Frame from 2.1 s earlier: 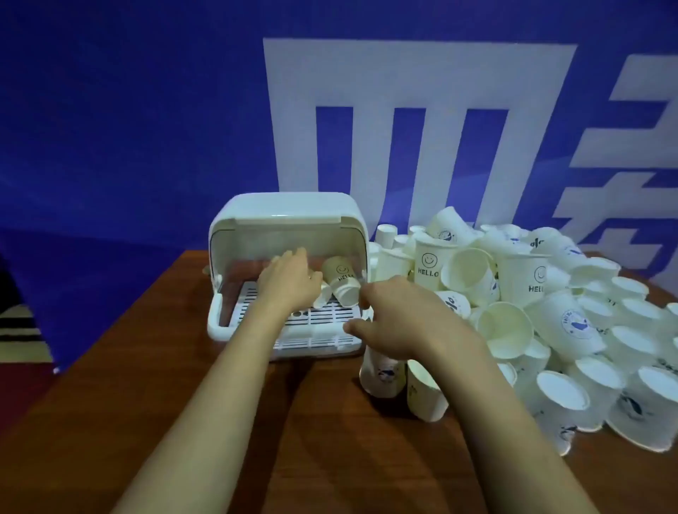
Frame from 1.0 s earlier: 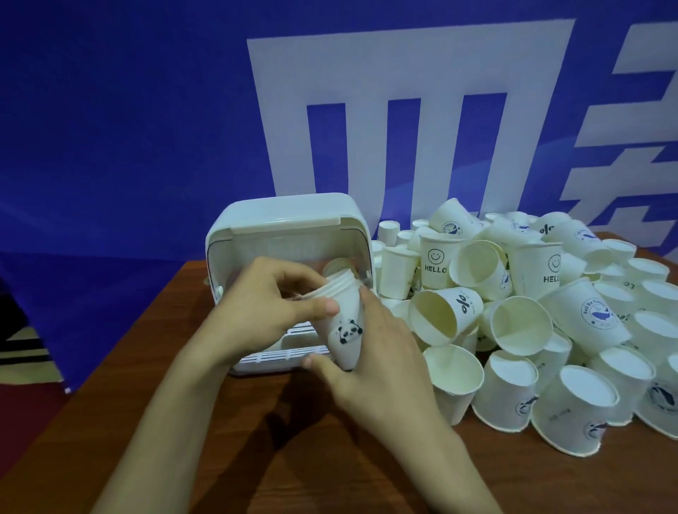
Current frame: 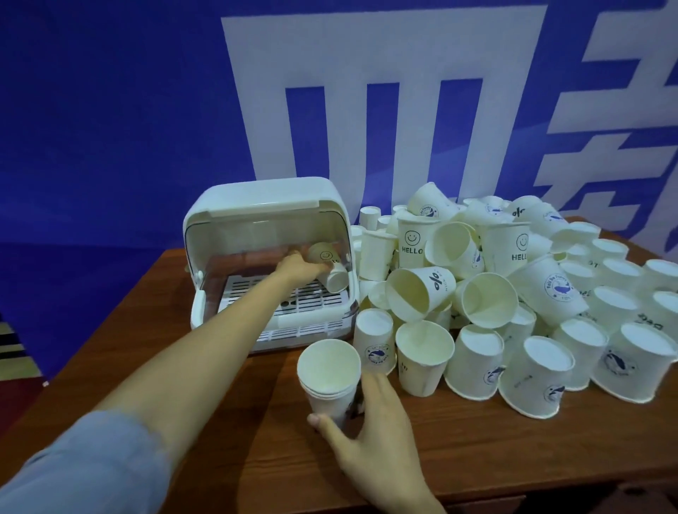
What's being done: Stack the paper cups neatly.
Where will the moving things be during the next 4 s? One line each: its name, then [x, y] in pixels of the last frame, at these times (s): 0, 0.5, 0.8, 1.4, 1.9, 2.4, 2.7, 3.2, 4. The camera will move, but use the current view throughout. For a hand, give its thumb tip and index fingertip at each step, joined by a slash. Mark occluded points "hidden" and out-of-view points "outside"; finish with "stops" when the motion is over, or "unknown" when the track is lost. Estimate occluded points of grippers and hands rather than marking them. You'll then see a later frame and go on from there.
stack of panda paper cups: [331, 384] [330, 379] [327, 383] [331, 396] [332, 394] [351, 402] [348, 408] [349, 407] [344, 405]
stack of HELLO paper cups: [327, 265] [316, 269] [314, 299] [329, 342] [330, 360] [349, 377] [346, 388] [345, 396] hidden
HELLO smiley paper cup: [423, 357] [423, 357] [423, 357] [423, 357] [423, 357] [423, 357] [432, 366] [361, 346] [345, 359]
left hand: [334, 264]/[303, 254] [307, 253]/[308, 253] [311, 284]/[298, 277] [328, 359]/[320, 320] [337, 376]/[313, 323] [369, 418]/[341, 351] [367, 425]/[341, 356] [363, 423]/[342, 359] [358, 409]/[337, 352]
right hand: [308, 419]/[336, 368] [311, 414]/[339, 358] [309, 413]/[335, 363] [310, 415]/[335, 373] [314, 413]/[337, 369] [409, 386]/[441, 344] [441, 394]/[443, 392] [373, 347]/[377, 340] [346, 383]/[359, 347]

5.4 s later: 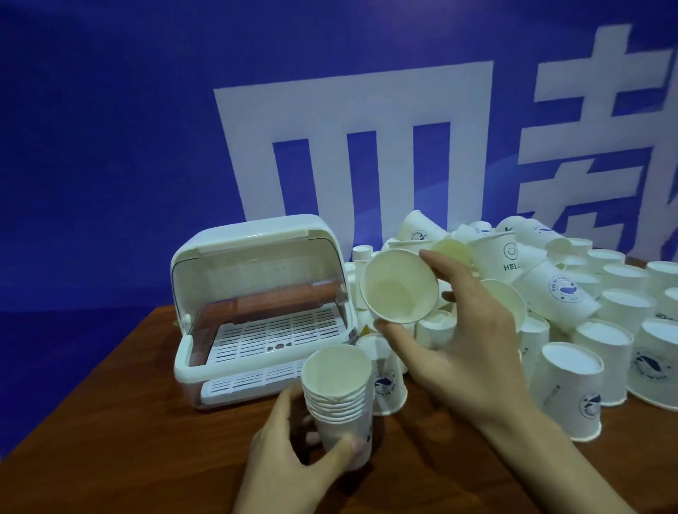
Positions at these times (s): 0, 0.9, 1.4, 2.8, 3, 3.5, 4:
percent-sign paper cup: [400, 286] [344, 353] [330, 370] [320, 367] [318, 371] hidden hidden
blue-logo paper cup: [383, 374] [383, 374] [383, 374] [333, 320] [316, 320] [308, 344] [323, 354]
left hand: [364, 453]/[329, 387] [377, 467]/[324, 363] [358, 424]/[319, 372] [348, 426]/[318, 371] [349, 425]/[319, 373] [354, 431]/[306, 370] [352, 437]/[311, 372]
right hand: [383, 321]/[415, 258] [335, 389]/[356, 324] [348, 368]/[341, 341] [342, 361]/[377, 330] [336, 358]/[354, 330] [356, 365]/[350, 345] [342, 357]/[324, 316]

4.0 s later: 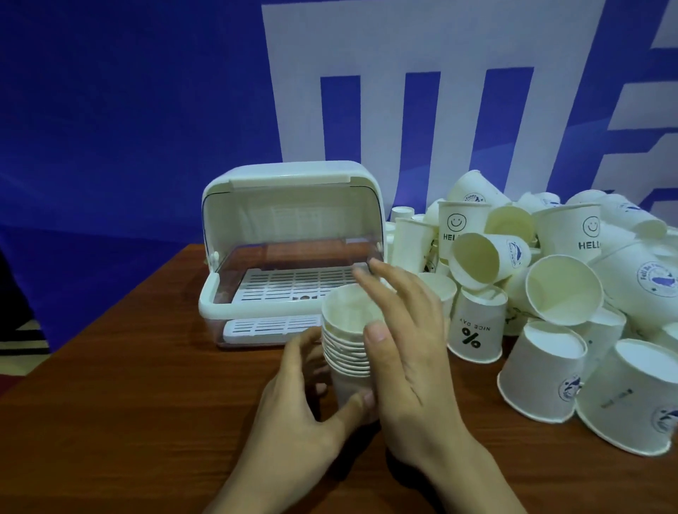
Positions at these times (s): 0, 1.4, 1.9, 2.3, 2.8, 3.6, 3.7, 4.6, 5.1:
stack of panda paper cups: [353, 376] [359, 373] [363, 383] [364, 377] [399, 326] [413, 361] [414, 361] [423, 369] [421, 365]
white paper cup with small print: [438, 294] [425, 263] [371, 284] [366, 307] [392, 272] [413, 305] [417, 306] hidden hidden
blue-logo paper cup: [542, 371] [542, 371] [542, 371] [542, 371] [542, 371] [542, 371] [540, 370] [433, 274] [425, 300]
left hand: [374, 402]/[337, 329] [377, 405]/[342, 331] [380, 409]/[353, 342] [382, 381]/[343, 315] [422, 308]/[384, 263] [431, 344]/[408, 292] [432, 347]/[413, 297] [443, 380]/[423, 307] [433, 356]/[424, 304]
right hand: [378, 317]/[360, 269] [418, 291]/[485, 239] [368, 302]/[412, 231] [403, 311]/[392, 270] [498, 338]/[486, 317] [507, 388]/[549, 364] [508, 386]/[550, 375] [447, 315]/[472, 269] [478, 318]/[473, 291]

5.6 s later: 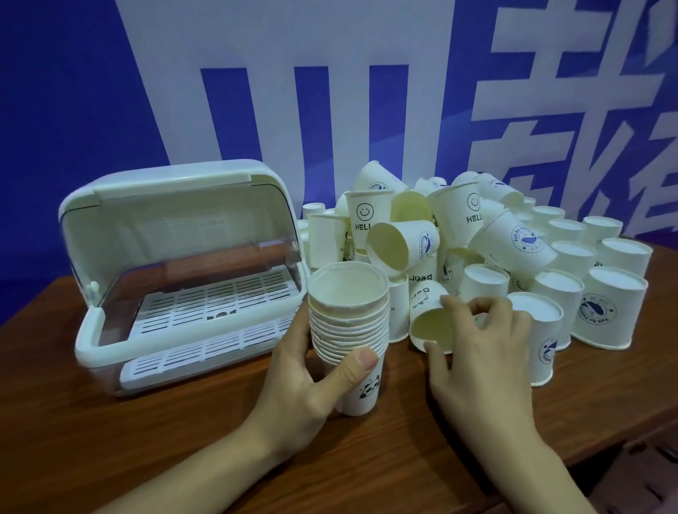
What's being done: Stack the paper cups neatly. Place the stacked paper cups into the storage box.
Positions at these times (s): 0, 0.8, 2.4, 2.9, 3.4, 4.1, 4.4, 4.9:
stack of panda paper cups: [352, 352] [344, 347] [179, 237] [177, 272] [160, 264] stops
bear-print paper cup: [432, 317] [415, 205] hidden hidden hidden hidden hidden hidden
blue-logo paper cup: [403, 246] [403, 246] [403, 246] [403, 246] [403, 246] [403, 246] [403, 246] [357, 247]
left hand: [368, 348]/[352, 296] [371, 352]/[352, 296] [230, 274]/[165, 226] [216, 258]/[151, 260] [181, 293]/[148, 295] [227, 273]/[175, 266] [438, 263]/[364, 218] [349, 244]/[346, 244]
right hand: [434, 348]/[451, 303] [454, 140]/[450, 155] [353, 366]/[348, 336] [346, 369]/[341, 363] [342, 378]/[336, 384] [333, 367]/[336, 380] [342, 364]/[339, 368] [382, 348]/[396, 323]

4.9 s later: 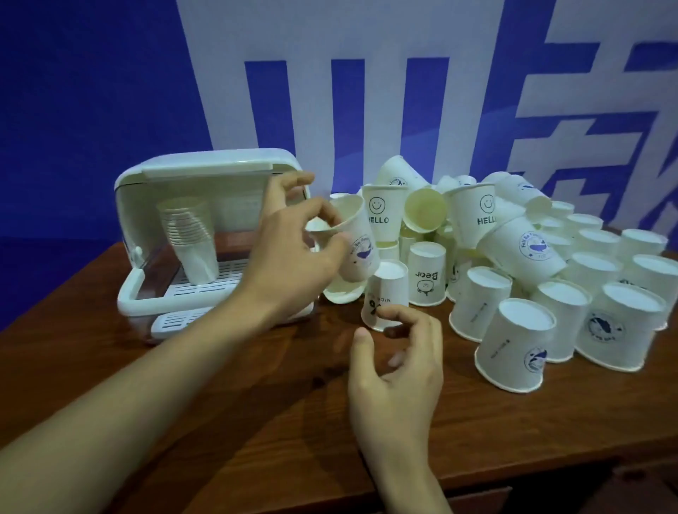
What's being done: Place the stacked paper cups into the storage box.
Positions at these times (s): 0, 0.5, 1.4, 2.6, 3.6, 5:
blue-logo paper cup: [349, 238] [311, 321] [337, 328] [339, 331] [336, 335] [371, 328]
percent-sign paper cup: [386, 295] [386, 295] [409, 284] [332, 276] [338, 302] [369, 368]
blue-logo paper cup: [516, 344] [516, 344] [516, 344] [516, 344] [516, 344] [457, 322]
left hand: [345, 235]/[341, 234] [331, 327]/[302, 275] [352, 362]/[338, 302] [349, 354]/[339, 308] [349, 359]/[340, 310] [380, 375]/[372, 306]
right hand: [362, 332]/[376, 312] [385, 313]/[417, 274] [401, 280]/[443, 249] [343, 298]/[379, 269] [364, 298]/[369, 303] [445, 318]/[479, 278]

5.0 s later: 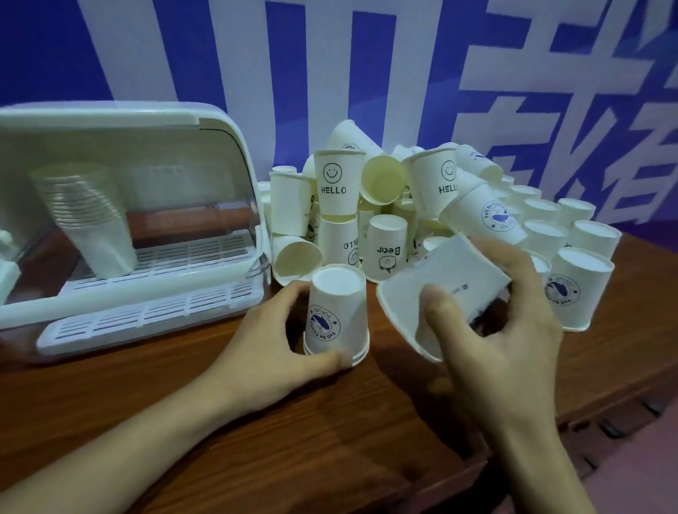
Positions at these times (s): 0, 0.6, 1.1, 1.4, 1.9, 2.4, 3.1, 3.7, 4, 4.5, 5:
blue-logo paper cup: [443, 297] [334, 302] [330, 306] [324, 306] [323, 306] [310, 325] hidden hidden hidden hidden hidden
blue-logo paper cup: [433, 270] [433, 270] [433, 270] [416, 272] [351, 214] [307, 259] [307, 284] [312, 285] [311, 285] [306, 318] hidden
bear-print paper cup: [385, 248] [385, 248] [385, 248] [385, 248] [385, 248] [385, 248] [385, 248] [376, 251] [390, 203] [307, 259] [295, 282]
left hand: [351, 364]/[334, 287] [342, 345]/[324, 277] [342, 341]/[326, 279] [333, 317]/[319, 270] [328, 309]/[316, 265] [307, 307]/[303, 257] [325, 316]/[312, 284] [327, 317]/[311, 281] [327, 315]/[312, 279] [307, 324]/[297, 260] [299, 283]/[295, 251]
right hand: [432, 293]/[461, 245] [321, 321]/[341, 259] [418, 284]/[452, 243] [413, 291]/[437, 271] [386, 208]/[419, 168] [340, 260]/[351, 221] [347, 270]/[353, 241] [386, 272]/[394, 219] [401, 207]/[446, 160] [317, 269]/[353, 198] [328, 280]/[322, 242]

